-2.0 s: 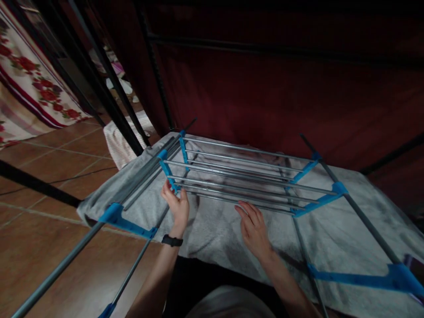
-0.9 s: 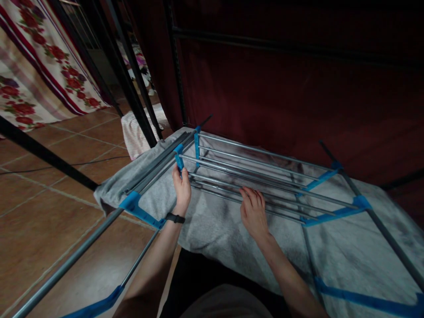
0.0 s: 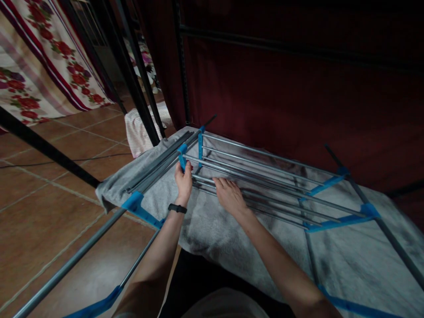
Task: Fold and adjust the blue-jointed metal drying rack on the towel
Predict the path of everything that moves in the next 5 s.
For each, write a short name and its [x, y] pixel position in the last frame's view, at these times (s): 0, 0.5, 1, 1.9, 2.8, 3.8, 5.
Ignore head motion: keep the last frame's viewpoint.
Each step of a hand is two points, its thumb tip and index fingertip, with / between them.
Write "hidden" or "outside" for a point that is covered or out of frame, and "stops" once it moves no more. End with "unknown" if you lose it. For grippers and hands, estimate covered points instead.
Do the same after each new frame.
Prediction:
left hand: [189, 163]/[189, 167] [191, 160]/[188, 168] [190, 159]/[188, 168] [184, 164]/[189, 168] [184, 169]/[187, 166] stops
right hand: [219, 188]/[213, 180] [217, 185]/[208, 178] [214, 185]/[207, 179] [193, 173]/[190, 173] [191, 172]/[189, 170] [190, 173]/[189, 172] [197, 175]/[198, 172]

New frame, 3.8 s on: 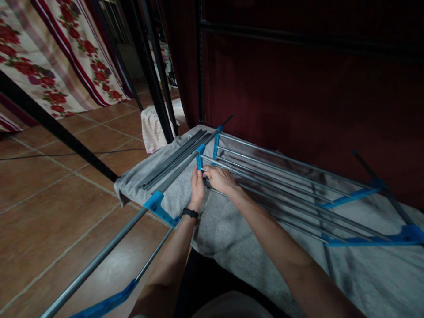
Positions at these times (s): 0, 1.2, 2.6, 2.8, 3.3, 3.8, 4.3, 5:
right hand: [206, 174]/[204, 172] [213, 176]/[214, 173] [226, 182]/[226, 180] [233, 185]/[234, 184] [236, 186]/[238, 188] stops

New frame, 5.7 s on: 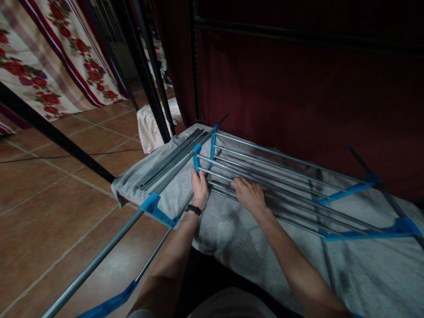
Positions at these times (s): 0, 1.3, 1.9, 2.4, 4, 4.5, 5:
metal rack with blue joints: [272, 193] [272, 192] [272, 193] [272, 193] [267, 184] [271, 186] [272, 184]
right hand: [234, 185]/[234, 185] [234, 184]/[236, 186] [234, 184]/[234, 185] [243, 188]/[246, 191] [299, 217]/[289, 210] [365, 222]/[377, 220] [379, 217]/[373, 214]

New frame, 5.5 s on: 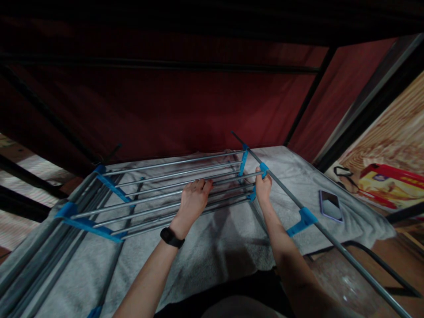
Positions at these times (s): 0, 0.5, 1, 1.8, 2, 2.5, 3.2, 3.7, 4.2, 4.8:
left hand: [211, 188]/[211, 184] [211, 188]/[211, 183] [211, 188]/[212, 184] [203, 193]/[200, 186] [199, 194]/[195, 187] [197, 195]/[191, 194] [193, 195]/[187, 194] [193, 196]/[187, 195] [185, 198]/[183, 190] [152, 221]/[148, 209]
right hand: [259, 169]/[255, 173] [259, 170]/[255, 177] [258, 171]/[255, 177] [256, 178]/[257, 181] [253, 185]/[259, 183] [255, 192]/[259, 182] [225, 186]/[231, 184] [224, 187]/[232, 186] [224, 187]/[231, 184] [224, 189]/[226, 182]

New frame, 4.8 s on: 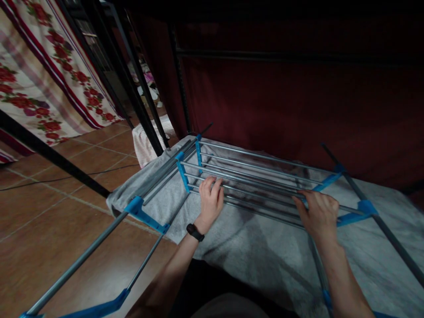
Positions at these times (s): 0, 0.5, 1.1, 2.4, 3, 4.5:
left hand: [220, 190]/[222, 180] [184, 172]/[179, 165] [186, 196]/[184, 186] [190, 182]/[190, 182] stops
right hand: [294, 199]/[299, 194] [290, 198]/[293, 193] [283, 216]/[276, 207] [230, 200]/[230, 200] [229, 200]/[230, 201] [240, 203]/[241, 205]

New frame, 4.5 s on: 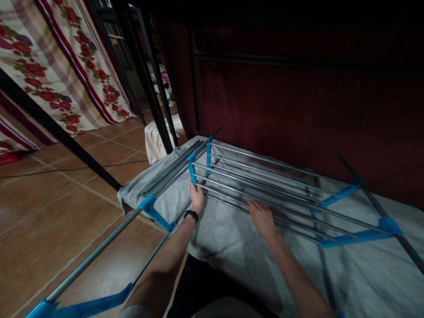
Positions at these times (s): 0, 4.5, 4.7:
metal rack with blue joints: [266, 197] [253, 185] [253, 185]
right hand: [247, 207]/[247, 210] [284, 260]/[276, 258] [281, 260]/[274, 259]

